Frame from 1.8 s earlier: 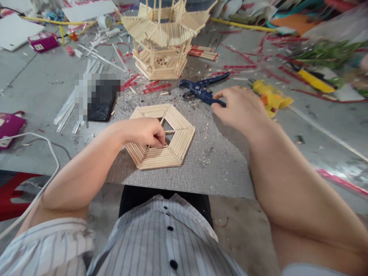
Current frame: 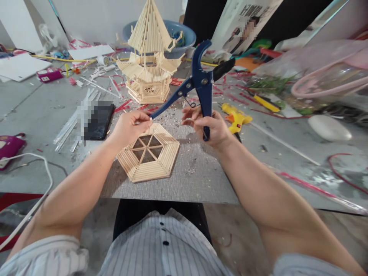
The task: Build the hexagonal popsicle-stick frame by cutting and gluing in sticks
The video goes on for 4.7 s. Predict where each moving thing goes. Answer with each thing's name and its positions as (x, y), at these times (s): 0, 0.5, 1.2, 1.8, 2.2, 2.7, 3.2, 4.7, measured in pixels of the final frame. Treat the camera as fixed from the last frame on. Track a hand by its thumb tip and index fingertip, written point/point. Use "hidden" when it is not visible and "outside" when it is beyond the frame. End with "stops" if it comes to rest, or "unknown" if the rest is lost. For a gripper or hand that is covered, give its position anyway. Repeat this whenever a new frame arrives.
blue cutting pliers: (201, 80) (200, 86) (171, 119) (168, 122) stops
short wooden stick piece: (150, 120) (161, 133) hidden hidden hidden hidden hidden hidden
left hand: (152, 124)/(149, 125) (162, 136)/(159, 137) (152, 119)/(152, 119) (151, 121)/(151, 123) (151, 122)/(150, 125) (150, 121)/(145, 128) (149, 122)/(145, 127) (153, 119)/(150, 126)
right hand: (194, 124)/(193, 120) (187, 132)/(175, 125) (177, 135)/(174, 111) (178, 137)/(173, 117) (177, 137)/(173, 118) (178, 138)/(174, 120) (176, 139)/(174, 123) (177, 138)/(173, 118)

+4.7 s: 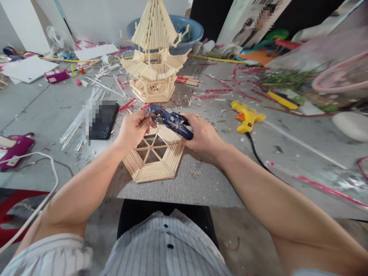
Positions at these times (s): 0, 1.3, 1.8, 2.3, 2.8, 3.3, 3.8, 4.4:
right hand: (183, 137)/(178, 117) (183, 139)/(179, 124) (183, 138)/(180, 125) (184, 135)/(181, 115) (184, 137)/(180, 116) (184, 137)/(180, 116) (184, 136)/(180, 116) (184, 137)/(180, 120)

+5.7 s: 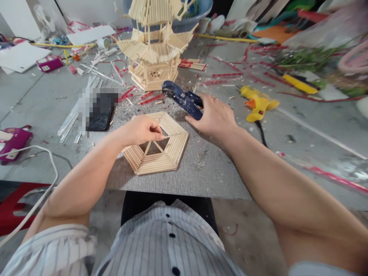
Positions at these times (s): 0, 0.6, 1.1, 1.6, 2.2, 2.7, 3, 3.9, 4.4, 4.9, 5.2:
blue cutting pliers: (186, 100) (184, 104) (184, 105) (185, 105) (185, 105) (182, 111) (182, 111) (181, 107) stops
yellow hot glue gun: (259, 103) (259, 103) (259, 103) (259, 103) (259, 103) (259, 103) (259, 103) (259, 103) (270, 90) (284, 73) (295, 61)
short wooden stick piece: (163, 136) (159, 151) (159, 152) (160, 153) (159, 153) (159, 153) (159, 153) (159, 153) (159, 152) (157, 153) (155, 137)
left hand: (162, 139)/(159, 141) (160, 152)/(157, 154) (160, 153)/(158, 156) (159, 154)/(158, 158) (158, 153)/(157, 158) (157, 154)/(155, 158) (157, 154)/(155, 158) (157, 154)/(154, 156) (156, 154)/(154, 156) (157, 154)/(156, 155) (162, 123)/(159, 126)
right hand: (186, 117)/(196, 99) (184, 121)/(195, 102) (183, 121)/(195, 102) (183, 121)/(194, 103) (184, 122)/(195, 103) (180, 124)/(193, 105) (180, 124)/(192, 106) (247, 92)/(257, 95) unknown

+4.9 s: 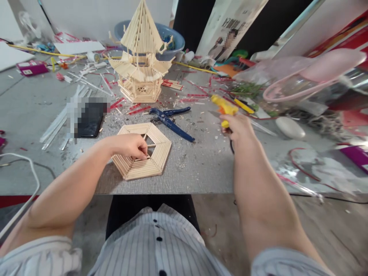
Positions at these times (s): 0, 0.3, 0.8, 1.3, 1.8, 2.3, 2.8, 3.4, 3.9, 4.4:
yellow hot glue gun: (230, 101) (236, 93) (190, 125) (180, 141) (180, 143) (180, 142) (182, 142) (183, 142) (183, 144) (196, 122)
short wooden stick piece: (146, 158) (145, 144) (142, 119) (144, 120) (145, 120) (146, 120) (146, 121) stops
left hand: (146, 159)/(145, 160) (150, 132)/(148, 134) (143, 117)/(140, 120) (144, 118)/(141, 120) (146, 119)/(143, 122) (146, 118)/(143, 122) (147, 118)/(143, 122) (147, 118)/(144, 123) (148, 118)/(145, 123) (150, 123)/(148, 124)

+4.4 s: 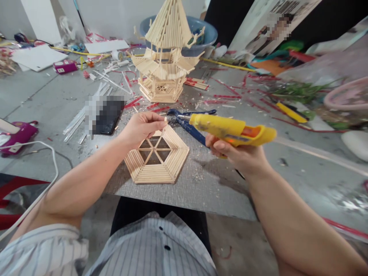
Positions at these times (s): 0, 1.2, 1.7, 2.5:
yellow hot glue gun: (231, 130) (222, 130) stops
short wooden stick piece: (166, 121) (170, 128) stops
left hand: (166, 124)/(164, 124) (171, 132)/(171, 132) stops

